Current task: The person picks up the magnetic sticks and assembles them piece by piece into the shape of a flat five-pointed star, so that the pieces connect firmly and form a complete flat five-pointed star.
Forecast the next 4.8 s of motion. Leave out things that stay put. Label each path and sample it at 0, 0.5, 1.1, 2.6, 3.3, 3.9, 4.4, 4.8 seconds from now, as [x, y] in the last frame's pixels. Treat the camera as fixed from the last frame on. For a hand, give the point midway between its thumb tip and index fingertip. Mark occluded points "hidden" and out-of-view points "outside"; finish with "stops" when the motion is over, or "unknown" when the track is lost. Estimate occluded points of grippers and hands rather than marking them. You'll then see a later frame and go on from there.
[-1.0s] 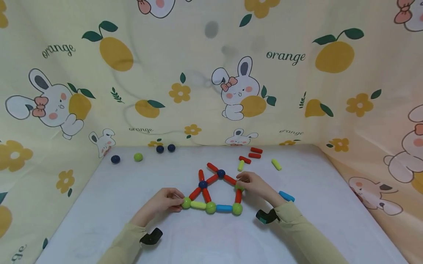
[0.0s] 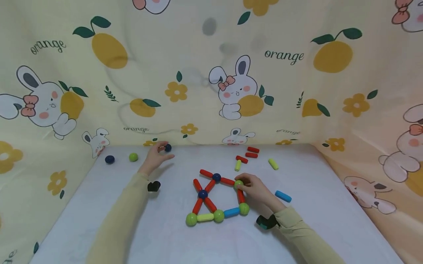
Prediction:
magnetic stick and ball star assembly: [218, 199] [218, 199] [218, 199] [218, 199] [219, 200] [209, 196] [202, 193] [203, 194]
dark blue magnetic ball: [168, 148] [168, 148] [187, 163] [193, 177] [194, 177] [200, 168] [208, 165] [207, 165]
left hand: [175, 148] [178, 148] [193, 161] [198, 178] [198, 206] [184, 196] [178, 181] [178, 181]
right hand: [240, 182] [240, 183] [239, 182] [239, 183] [239, 183] [236, 193] [244, 194] [279, 188]

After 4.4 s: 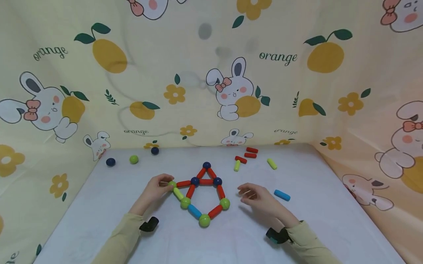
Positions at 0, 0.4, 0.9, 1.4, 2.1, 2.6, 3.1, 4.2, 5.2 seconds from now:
blue magnetic stick: [282, 195] [280, 193] [271, 191] [236, 182] [228, 180] stops
lime green magnetic stick: [237, 166] [237, 166] [237, 166] [237, 166] [237, 166] [237, 167] [243, 174] [232, 197] [234, 193]
left hand: [177, 182] [178, 182] [178, 182] [177, 182] [177, 182] [178, 182] [178, 183] [178, 182] [188, 173]
right hand: [243, 194] [278, 187] [273, 190] [239, 182] [237, 167] [240, 165] [246, 174] [235, 196] [233, 207]

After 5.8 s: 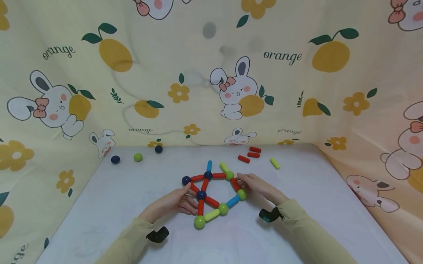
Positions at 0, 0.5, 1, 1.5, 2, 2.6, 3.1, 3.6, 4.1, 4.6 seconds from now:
magnetic stick and ball star assembly: [213, 192] [216, 193] [219, 196] [227, 202] stops
dark blue magnetic ball: [186, 181] [186, 186] [188, 197] [198, 216] stops
blue magnetic stick: [210, 166] [206, 166] [203, 172] [202, 184] stops
lime green magnetic stick: [224, 168] [220, 165] [216, 168] [213, 175] stops
dark blue magnetic ball: [159, 150] [159, 150] [159, 150] [159, 150] [159, 150] [162, 150] [171, 159] [193, 176] [201, 174] [203, 173]
left hand: [198, 190] [189, 174] [190, 180] [186, 177] [160, 139] [165, 142] [180, 160] [200, 173] [203, 172] [206, 171]

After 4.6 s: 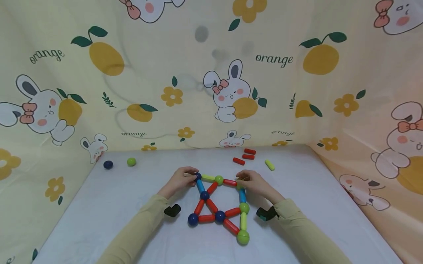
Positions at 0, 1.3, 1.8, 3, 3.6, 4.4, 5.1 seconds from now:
magnetic stick and ball star assembly: [223, 205] [222, 204] [217, 203] [199, 194] stops
dark blue magnetic ball: [193, 219] [193, 219] [185, 207] [173, 178] stops
blue magnetic stick: [201, 186] [201, 186] [203, 181] [202, 169] stops
dark blue magnetic ball: [198, 176] [197, 177] [202, 171] [209, 163] stops
red magnetic stick: [239, 161] [239, 161] [239, 161] [233, 171] [227, 178] stops
lime green magnetic stick: [270, 165] [270, 165] [270, 165] [270, 165] [270, 165] [270, 164] [253, 178]
left hand: [201, 174] [203, 190] [196, 201] [178, 176] stops
right hand: [240, 179] [222, 176] [227, 176] [236, 171] [241, 170] [274, 165] [256, 178]

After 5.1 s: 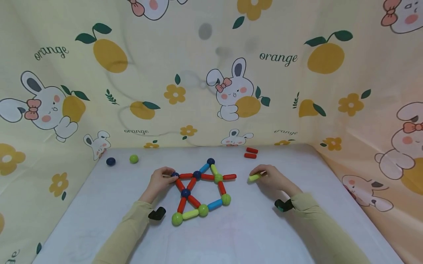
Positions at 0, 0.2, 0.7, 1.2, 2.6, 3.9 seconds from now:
magnetic stick and ball star assembly: [201, 192] [201, 192] [201, 192] [201, 192] [211, 192] [213, 192]
dark blue magnetic ball: [174, 176] [174, 176] [174, 176] [174, 176] [200, 222] [202, 222]
blue magnetic stick: [204, 168] [204, 168] [204, 168] [204, 168] [189, 189] [189, 190]
lime green magnetic stick: [215, 169] [215, 169] [215, 169] [215, 169] [191, 179] [191, 180]
dark blue magnetic ball: [211, 162] [211, 162] [211, 162] [211, 162] [179, 183] [181, 184]
red magnetic stick: [229, 177] [229, 177] [229, 177] [229, 177] [200, 166] [200, 167]
lime green magnetic stick: [255, 177] [243, 187] [233, 193] [233, 192] [215, 164] [215, 164]
left hand: [180, 174] [180, 174] [180, 174] [182, 168] [192, 189] [183, 169]
right hand: [258, 177] [246, 185] [237, 191] [238, 199] [234, 169] [248, 201]

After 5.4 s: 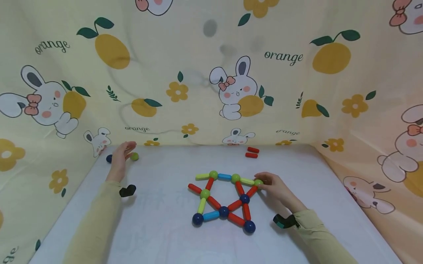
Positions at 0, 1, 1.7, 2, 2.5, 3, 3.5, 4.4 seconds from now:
magnetic stick and ball star assembly: [225, 198] [225, 198] [225, 198] [225, 198] [225, 198] [225, 198] [224, 198] [215, 189]
dark blue magnetic ball: [249, 227] [249, 228] [249, 228] [249, 228] [249, 228] [249, 228] [249, 227] [209, 222]
blue magnetic stick: [211, 216] [211, 216] [211, 216] [211, 216] [211, 216] [211, 216] [211, 216] [190, 193]
lime green magnetic stick: [202, 206] [202, 206] [202, 206] [202, 206] [202, 206] [202, 206] [202, 206] [191, 182]
dark blue magnetic ball: [198, 219] [198, 219] [198, 219] [198, 219] [198, 219] [198, 219] [198, 219] [180, 187]
red magnetic stick: [195, 188] [197, 188] [197, 188] [197, 188] [197, 188] [197, 188] [199, 186] [201, 167]
lime green magnetic stick: [202, 177] [202, 177] [202, 177] [202, 177] [202, 177] [202, 177] [203, 177] [210, 163]
lime green magnetic ball: [134, 156] [152, 164] [185, 183] [186, 182] [192, 178] [192, 178] [192, 178] [202, 159]
left hand: [135, 142] [157, 161] [189, 179] [192, 178] [197, 174] [193, 173] [205, 205] [185, 183]
right hand: [259, 180] [259, 180] [259, 180] [259, 180] [259, 180] [259, 180] [260, 179] [253, 198]

